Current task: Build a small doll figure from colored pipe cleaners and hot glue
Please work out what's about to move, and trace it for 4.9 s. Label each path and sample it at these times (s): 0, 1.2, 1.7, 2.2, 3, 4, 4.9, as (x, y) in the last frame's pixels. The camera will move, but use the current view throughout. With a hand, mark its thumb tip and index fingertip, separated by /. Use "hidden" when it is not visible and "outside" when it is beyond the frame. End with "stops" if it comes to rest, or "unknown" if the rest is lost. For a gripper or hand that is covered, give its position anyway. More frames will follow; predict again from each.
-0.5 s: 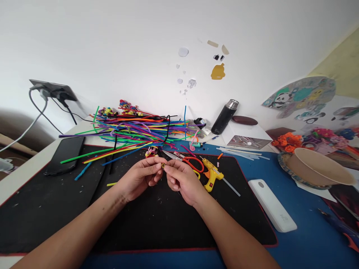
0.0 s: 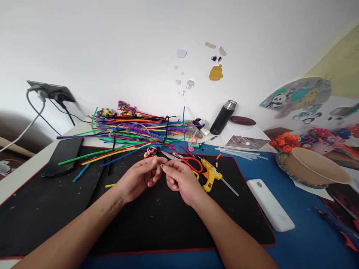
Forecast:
small yellow pipe cleaner loop: (162, 166) hidden hidden (165, 181) (165, 181) (165, 181) (164, 177)
left hand: (159, 161)/(166, 161) (170, 179)/(166, 183) (163, 179)/(163, 181) (155, 165)/(153, 168) (152, 166)/(154, 169) (164, 172)/(161, 175) (161, 180)/(163, 180)

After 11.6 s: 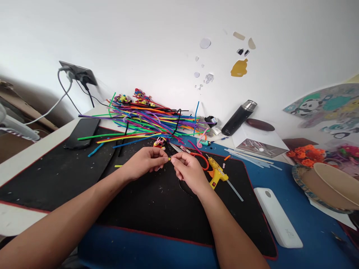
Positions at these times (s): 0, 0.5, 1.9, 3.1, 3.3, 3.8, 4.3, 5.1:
scissors with red and yellow handles: (190, 155) (190, 155) (190, 155) (190, 155) (190, 155) (190, 155) (186, 156) (195, 172)
small yellow pipe cleaner loop: (169, 158) (170, 160) (170, 160) (168, 163) (166, 159) (166, 157) (164, 156) (160, 151)
left hand: (172, 159)/(166, 163) (174, 161)/(168, 164) (173, 162)/(168, 166) (169, 165)/(164, 167) (168, 161)/(163, 164) (167, 158)/(163, 161) (166, 158)/(162, 160) (163, 150)/(158, 154)
right hand: (171, 158)/(171, 161) (171, 159)/(173, 162) (170, 161)/(172, 165) (169, 165)/(169, 167) (174, 158)/(173, 161) (180, 160)/(180, 154) (194, 166)/(190, 157) (186, 178)/(182, 169)

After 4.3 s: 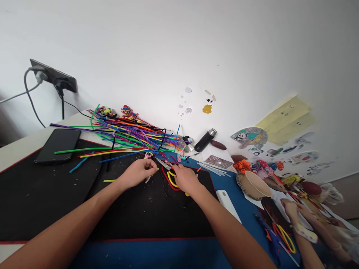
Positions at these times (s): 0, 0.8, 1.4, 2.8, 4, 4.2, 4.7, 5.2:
scissors with red and yellow handles: (168, 169) (179, 181) (172, 183) (162, 184) stops
left hand: (159, 170)/(155, 173) (158, 164)/(152, 167) (158, 163)/(151, 167) (158, 167)/(153, 169) stops
right hand: (177, 177)/(173, 170) (179, 182)/(173, 178) (176, 185)/(163, 182) (151, 184)/(158, 192) (150, 185)/(157, 193) (151, 185)/(158, 192) (151, 185)/(157, 192) (150, 185)/(155, 191)

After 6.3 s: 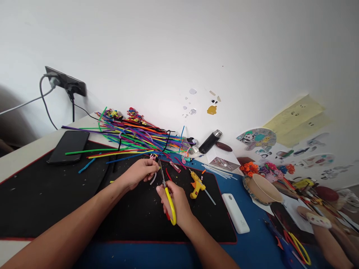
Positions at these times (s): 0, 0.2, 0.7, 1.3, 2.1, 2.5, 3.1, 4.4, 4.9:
scissors with red and yellow handles: (165, 187) (165, 187) (165, 187) (164, 187) (163, 188) (145, 188) stops
left hand: (161, 169)/(157, 172) (162, 169)/(157, 172) (161, 169)/(157, 172) (159, 170)/(156, 172) (162, 161)/(153, 168) (161, 160)/(152, 167) (163, 162)/(156, 167) (169, 169)/(160, 172) (169, 169)/(161, 172)
right hand: (154, 188)/(158, 193) (154, 188)/(159, 194) (155, 187)/(162, 195) (158, 187)/(164, 195) (155, 193)/(162, 194) (142, 195)/(147, 185) (164, 166)/(161, 170) (165, 167)/(164, 171) (167, 167)/(166, 170)

